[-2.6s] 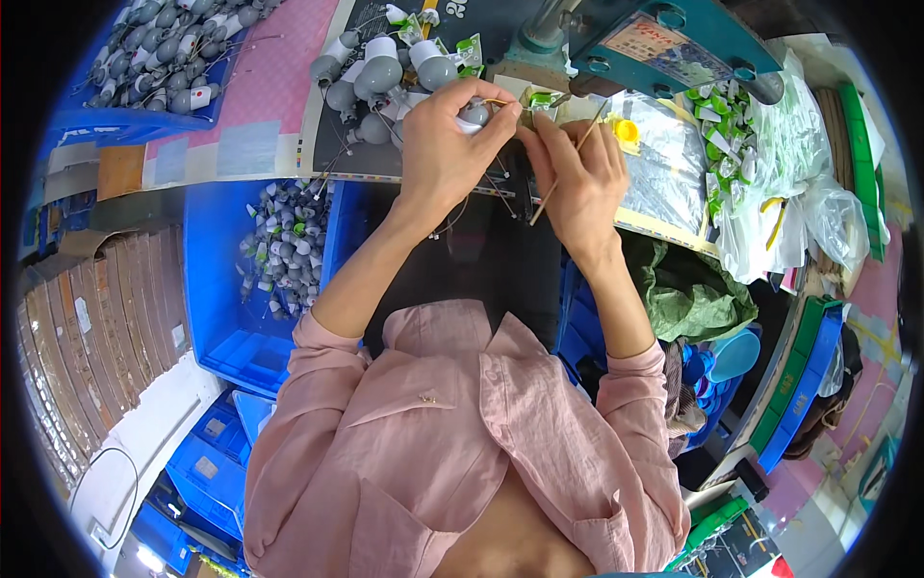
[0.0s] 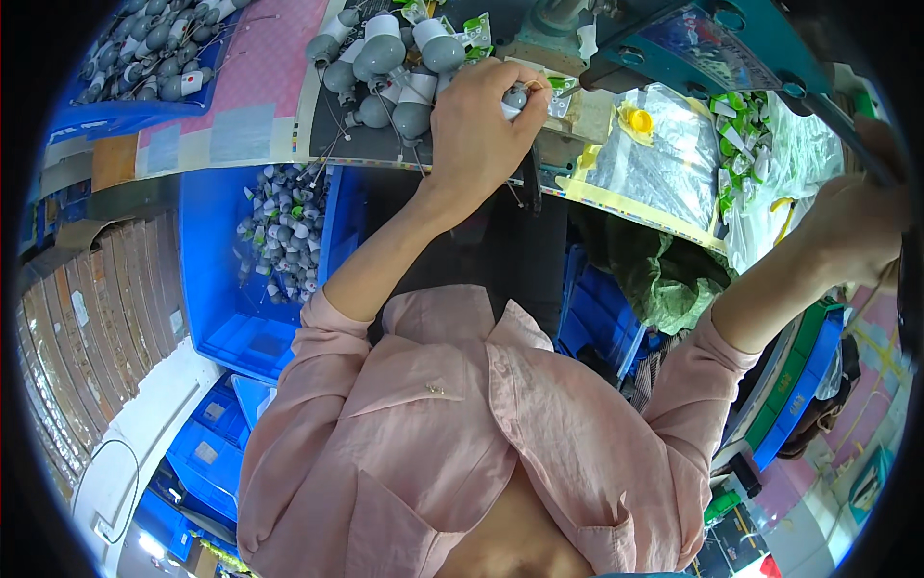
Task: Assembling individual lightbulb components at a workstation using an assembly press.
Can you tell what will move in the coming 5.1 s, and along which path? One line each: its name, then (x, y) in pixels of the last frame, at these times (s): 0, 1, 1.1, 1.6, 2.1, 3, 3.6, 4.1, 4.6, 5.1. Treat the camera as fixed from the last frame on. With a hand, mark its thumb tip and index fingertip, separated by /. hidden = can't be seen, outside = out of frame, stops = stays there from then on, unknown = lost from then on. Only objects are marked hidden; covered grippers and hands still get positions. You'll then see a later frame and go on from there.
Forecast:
thin wooden stick: (871, 296) (826, 315) (812, 302) (763, 249) hidden hidden hidden (604, 167) (674, 132) (669, 118)
metal press lever with red knob: (863, 147) (869, 309) (836, 301) (751, 238) (800, 74) hidden hidden hidden hidden hidden
gray and white bulb with wire: hidden hidden hidden hidden hidden hidden outside (480, 19) (446, 34) (470, 129)
left hand: (544, 96)/(535, 87) (544, 94)/(540, 86) (544, 94)/(540, 88) (542, 95)/(539, 84) (541, 97)/(534, 88) outside outside (502, 49)/outside (434, 30)/outside (513, 93)/(521, 86)

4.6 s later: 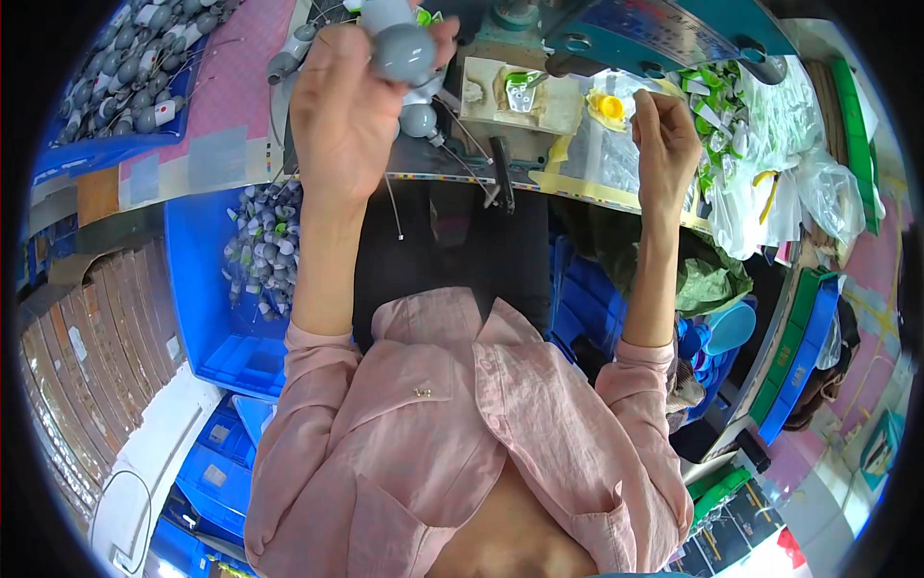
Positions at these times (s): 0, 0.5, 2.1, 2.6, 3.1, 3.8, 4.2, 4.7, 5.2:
thin wooden stick: (647, 116) (639, 102) hidden (789, 264) (823, 298) (823, 242) (746, 149) (690, 105) (659, 85)
metal press lever with red knob: hidden hidden hidden (784, 254) (848, 273) (783, 268) (750, 17) outside outside
gray and white bulb with wire: (399, 43) (436, 134) (477, 101) (484, 102) (485, 105) (485, 104) (472, 103) hidden hidden
left hand: (386, 41)/(404, 3) (475, 93)/(483, 85) (507, 97)/(500, 86) (509, 94)/(506, 86) (511, 94)/(508, 87) (504, 93)/(496, 84) (507, 101)/(501, 93) outside outside

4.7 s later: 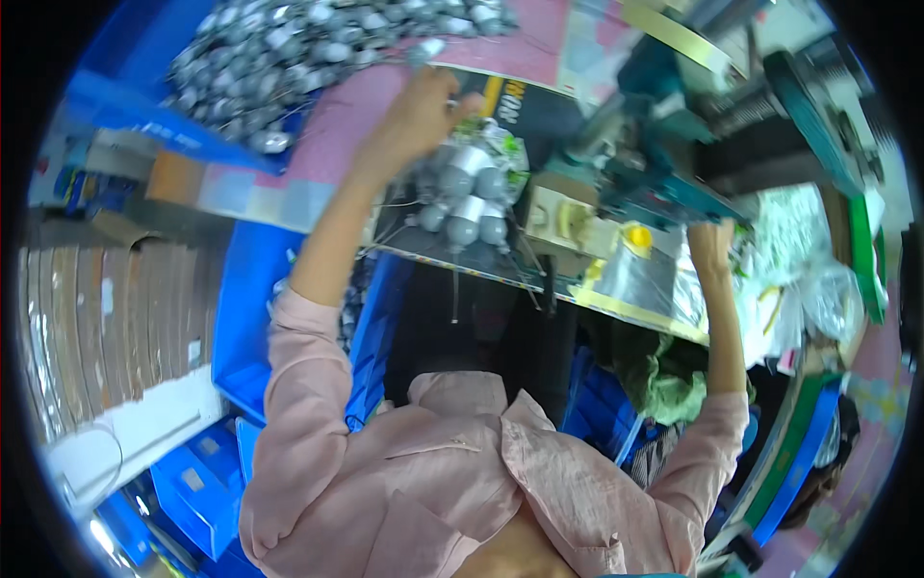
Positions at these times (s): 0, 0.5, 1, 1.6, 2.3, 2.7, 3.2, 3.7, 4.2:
thin wooden stick: (695, 223) (674, 204) (635, 256) (651, 243) (667, 230) (634, 216) (605, 211) (712, 260) (827, 337)
metal press lever with red knob: (751, 108) (751, 108) hidden hidden hidden hidden hidden hidden (825, 209)
gray and white bulb with wire: hidden (397, 51) (317, 53) (456, 184) (516, 261) (517, 252) (519, 239) (521, 228) (524, 217)
green and white tag: hidden hidden (610, 219) (564, 214) stops
left hand: (451, 94)/(438, 88) (411, 66)/(390, 44) (306, 38)/(315, 35) (465, 125)/(479, 119) (548, 256)/(543, 247) (548, 281)/(554, 269) (548, 281)/(557, 266) (551, 230)/(541, 221) (551, 211)/(542, 204)
right hand: (692, 203)/(689, 194) (684, 193)/(687, 180) (610, 230)/(616, 210) (659, 229)/(643, 215) (650, 212)/(648, 225) (622, 195)/(600, 211) (589, 196)/(583, 217) (722, 156)/(713, 144) (831, 195)/(822, 180)

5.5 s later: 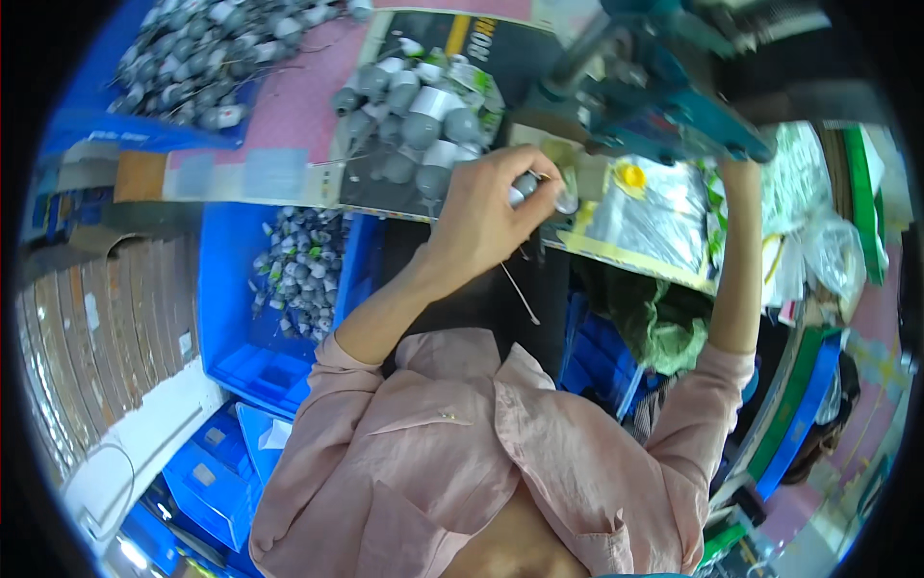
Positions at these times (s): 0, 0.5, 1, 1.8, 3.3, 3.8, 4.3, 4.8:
thin wooden stick: hidden hidden hidden hidden (636, 167) (744, 228) (847, 326) (751, 310)
metal press lever with red knob: hidden (796, 48) hidden hidden hidden hidden (845, 177) (735, 293)
gray and white bulb with wire: hidden hidden hidden (446, 171) hidden (517, 181) (523, 166) (523, 163)
green and white tag: hidden hidden (613, 170) (563, 165) stops
left hand: (545, 184)/(538, 174) (380, 23)/(382, 0) outside (477, 119)/(491, 112) (545, 232)/(555, 217) (549, 182)/(541, 171) (554, 162)/(544, 154) (556, 161)/(547, 155)
right hand: (708, 109)/(708, 100) (692, 151)/(695, 140) (642, 184)/(639, 171) (681, 173)/(657, 177) (599, 151)/(590, 169) (711, 113)/(720, 103) (834, 178)/(847, 171) (707, 242)/(736, 232)

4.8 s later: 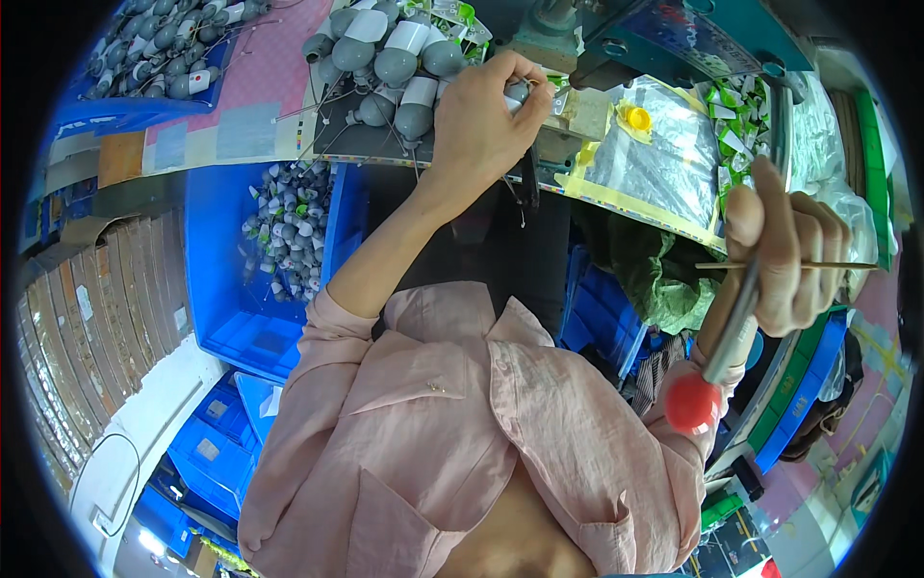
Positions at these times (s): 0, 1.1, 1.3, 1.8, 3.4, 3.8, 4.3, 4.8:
thin wooden stick: (787, 266) hidden hidden hidden (578, 192) (691, 157) (670, 115) (634, 95)
gray and white bulb with wire: (515, 94) (434, 78) (332, 10) hidden hidden hidden hidden hidden
gray and white bulb with wire: hidden hidden hidden hidden hidden (451, 88) (493, 139) hidden
green and white tag: (559, 91) (523, 55) outside hidden hidden hidden hidden hidden
left hand: (554, 91)/(544, 85) (485, 50)/(485, 46) outside outside unknown
right hand: (738, 179)/(769, 173) (716, 73)/(707, 82) (702, 89)/(695, 121) (724, 122)/(729, 122) (572, 129)/(578, 111) (687, 117)/(667, 117) (687, 103)/(666, 114) (598, 82)/(587, 94)

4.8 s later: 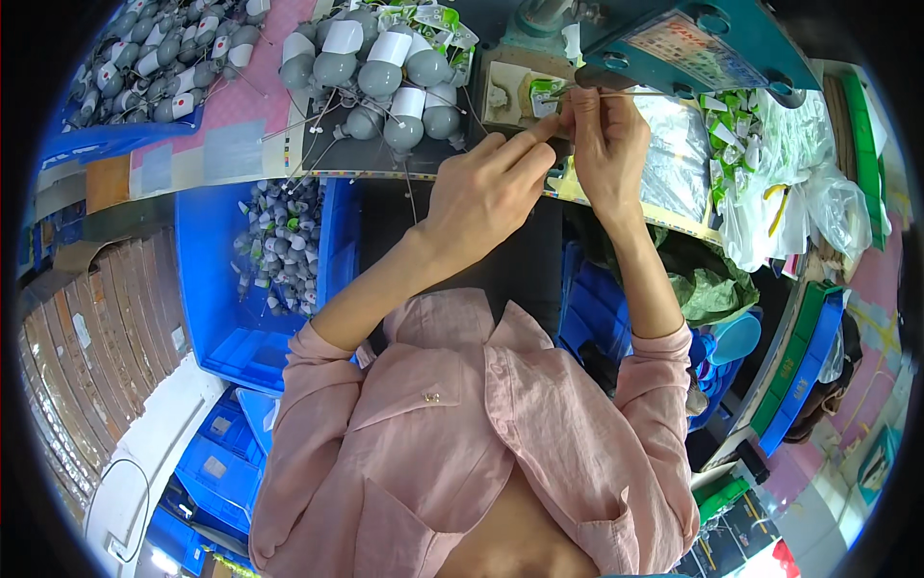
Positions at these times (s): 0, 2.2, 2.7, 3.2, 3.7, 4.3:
thin wooden stick: (618, 94) hidden hidden (687, 99) (685, 101) (719, 130)
gray and white bulb with wire: hidden (516, 119) (491, 80) (461, 39) stops
gray and white bulb with wire: hidden hidden hidden (204, 2) (344, 78) (449, 126)
green and white tag: (544, 97) (551, 90) (524, 49) (496, 13) stops
left hand: (534, 175)/(540, 160) (534, 109)/(529, 101) outside (184, 14)/outside (312, 42)/outside (503, 97)/(496, 94)

